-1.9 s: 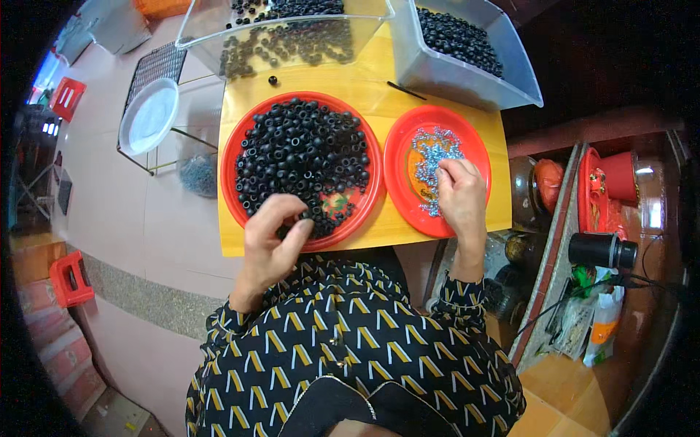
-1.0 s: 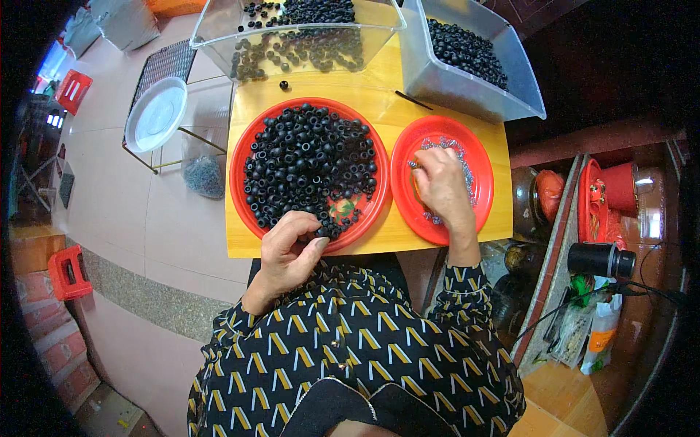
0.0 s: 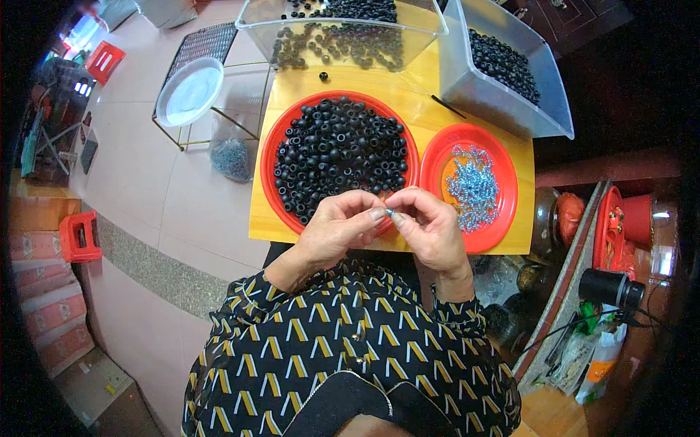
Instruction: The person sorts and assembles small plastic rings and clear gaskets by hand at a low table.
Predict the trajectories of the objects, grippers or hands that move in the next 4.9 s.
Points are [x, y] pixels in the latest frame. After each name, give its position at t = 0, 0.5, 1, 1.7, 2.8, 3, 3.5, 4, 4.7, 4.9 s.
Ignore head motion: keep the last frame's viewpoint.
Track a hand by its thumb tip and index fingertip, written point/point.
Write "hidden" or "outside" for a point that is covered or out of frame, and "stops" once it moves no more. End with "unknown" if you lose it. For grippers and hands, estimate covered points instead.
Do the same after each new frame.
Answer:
small silvery spring: [388, 212] [377, 193] [373, 190] [373, 163] [368, 155] [366, 158] [363, 151] stops
left hand: [379, 208]/[383, 209] [370, 196]/[374, 193] [366, 188]/[370, 192] [351, 170]/[354, 175] [361, 165]/[357, 161] [359, 168]/[357, 163] [352, 149]/[350, 166] [354, 147]/[355, 140] [352, 147]/[355, 148] [356, 151]/[357, 151]
right hand: [394, 215]/[390, 203] [384, 188]/[376, 200] [376, 188]/[375, 193] [377, 165]/[376, 164] [373, 148]/[374, 148] [371, 155]/[374, 153] [368, 149]/[371, 142] [367, 149]/[369, 142] [372, 141]/[365, 155] [364, 149]/[364, 159]

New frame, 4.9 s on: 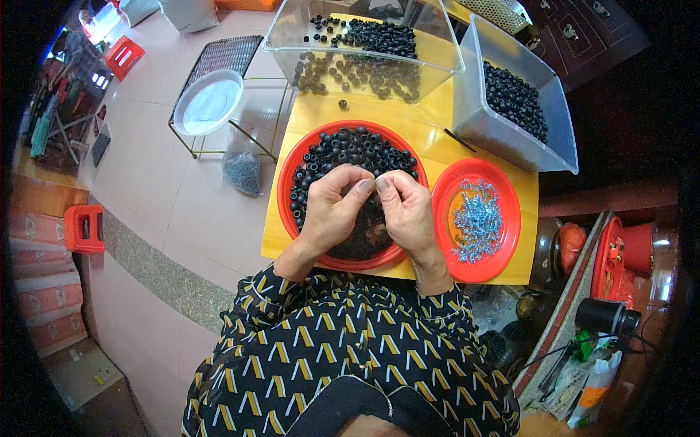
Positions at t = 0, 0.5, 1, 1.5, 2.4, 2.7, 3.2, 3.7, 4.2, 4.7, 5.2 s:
small silvery spring: [375, 180] [376, 188] [376, 194] [381, 205] [376, 205] [375, 204] [372, 205] [366, 203] [355, 196] [354, 212] [368, 230]
left hand: [372, 182]/[373, 182] [373, 190]/[374, 191] [368, 191]/[370, 195] [378, 209]/[377, 204] [372, 212]/[372, 211] [365, 206]/[367, 207] [362, 205]/[364, 214] [357, 203]/[358, 215] [346, 194]/[338, 209] [342, 210]/[345, 229] [352, 217]/[343, 229]
right hand: [379, 181]/[378, 189] [380, 188]/[375, 202] [380, 198]/[380, 198] [383, 207]/[380, 208] [378, 213]/[376, 214] [377, 212]/[379, 210] [374, 211]/[377, 208] [369, 207]/[371, 211] [363, 202]/[362, 192] [356, 203]/[358, 223] [369, 225]/[374, 219]

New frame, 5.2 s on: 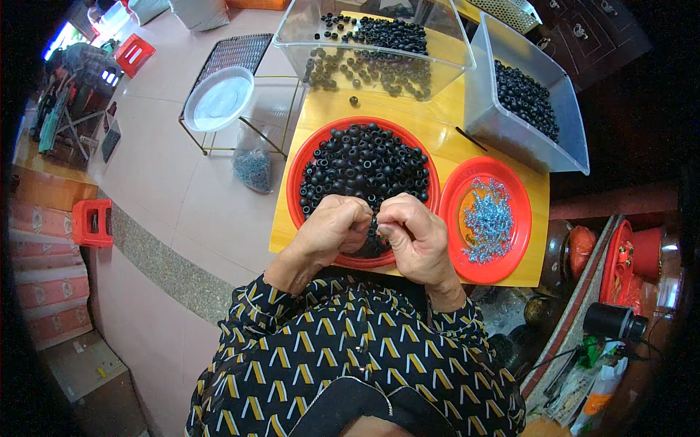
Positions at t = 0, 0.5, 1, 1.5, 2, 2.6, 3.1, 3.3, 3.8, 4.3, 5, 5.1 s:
black plastic ring bead: hidden hidden hidden [333, 247] [339, 260] [341, 255] [352, 260] [349, 259] [351, 256] [356, 260] [349, 253] [347, 252]
small silvery spring: [378, 227] [386, 235] hidden hidden hidden hidden hidden hidden [387, 258] [363, 264] hidden hidden
left hand: [363, 214]/[353, 226] [352, 187]/[344, 185] [323, 224]/[339, 204] [327, 246]/[336, 237] [335, 261]/[340, 250] [331, 255]/[343, 242] [344, 264]/[351, 248] [342, 264]/[349, 248] [341, 259]/[350, 244] [348, 262]/[356, 246] [343, 257]/[349, 241] [342, 257]/[349, 241]
right hand: [380, 223]/[385, 217] [393, 240]/[393, 228] outside outside outside outside outside outside [395, 262]/[394, 251] [367, 269]/[367, 263] [414, 230]/[416, 224] [413, 231]/[415, 224]

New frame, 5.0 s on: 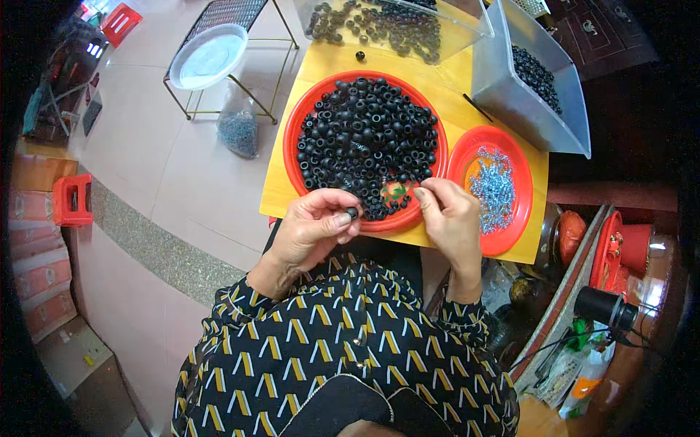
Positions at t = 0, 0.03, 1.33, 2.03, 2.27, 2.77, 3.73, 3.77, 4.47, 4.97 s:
black plastic ring bead: [352, 213] [351, 213] [359, 206] [371, 207] [372, 210] [374, 219] [374, 214] [374, 214] [376, 226] [370, 225]
small black plastic plug: hidden hidden [382, 192] [382, 212] [381, 213] [382, 219] [382, 217] [382, 217] [383, 227] hidden
left hand: [346, 218]/[353, 200] [345, 218]/[353, 200] [352, 209]/[360, 191] [364, 213]/[371, 195] [367, 217]/[374, 202] [374, 228]/[380, 214] [372, 222]/[379, 207] [372, 222]/[379, 208] [378, 233]/[381, 221] [372, 231]/[375, 218]
right hand: [421, 192]/[424, 185] [420, 194]/[422, 186] [393, 200]/[392, 192] [391, 209]/[385, 204] [388, 208]/[385, 207] [392, 211]/[375, 215] [392, 214]/[389, 210] [392, 214]/[389, 211] [393, 225]/[378, 223] [382, 218]/[373, 220]

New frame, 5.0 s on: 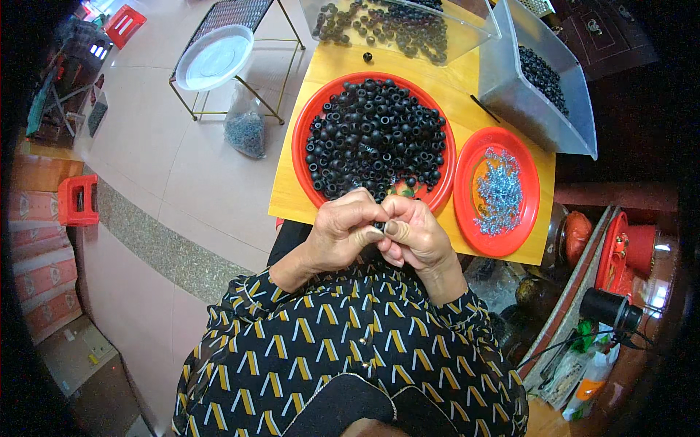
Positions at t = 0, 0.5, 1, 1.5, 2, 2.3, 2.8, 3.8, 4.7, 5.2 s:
black plastic ring bead: [380, 227] [458, 163] hidden hidden hidden hidden hidden hidden hidden hidden
small silvery spring: hidden hidden hidden hidden hidden [394, 178] [406, 192] [420, 185] [380, 214] hidden
left hand: [382, 233]/[385, 221] [365, 244]/[370, 214] [341, 206]/[350, 195] [376, 191]/[379, 187] [377, 192]/[380, 190] [380, 191]/[382, 190] [382, 190]/[384, 187] [378, 192]/[383, 187] [369, 226]/[374, 211] [364, 227]/[367, 211]
right hand: [392, 221]/[383, 223] [476, 167]/[464, 164] [499, 172]/[488, 164] [456, 204]/[453, 197] [401, 185]/[398, 183] [406, 184]/[405, 182] [415, 195]/[418, 192] [422, 191]/[424, 183] [384, 220]/[387, 211] [379, 229]/[378, 217]

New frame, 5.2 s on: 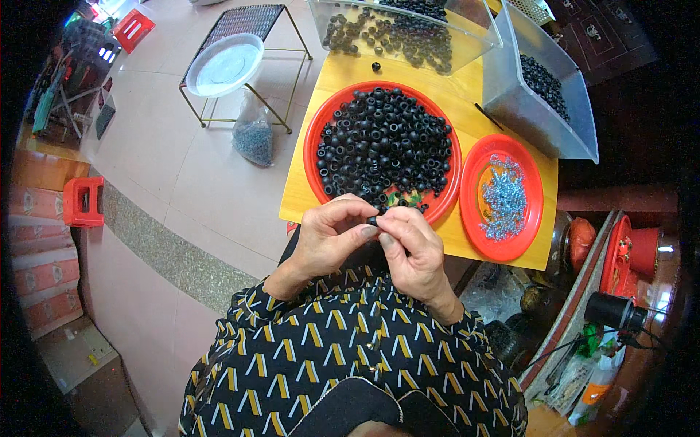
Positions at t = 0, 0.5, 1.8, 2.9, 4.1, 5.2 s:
black plastic ring bead: [372, 221] [350, 204] [379, 205] [388, 219] [392, 234] hidden
small black plastic plug: hidden hidden [417, 198] [397, 221] hidden hidden
left hand: [372, 230]/[375, 214] [348, 211]/[351, 196] [374, 210]/[380, 190] [386, 228]/[392, 210] [396, 242]/[398, 230] [356, 206]/[356, 196]
right hand: [387, 231]/[386, 219] [417, 200]/[418, 190] [424, 195]/[417, 188] [403, 224]/[405, 214] [404, 233]/[396, 229] [472, 194]/[473, 186]

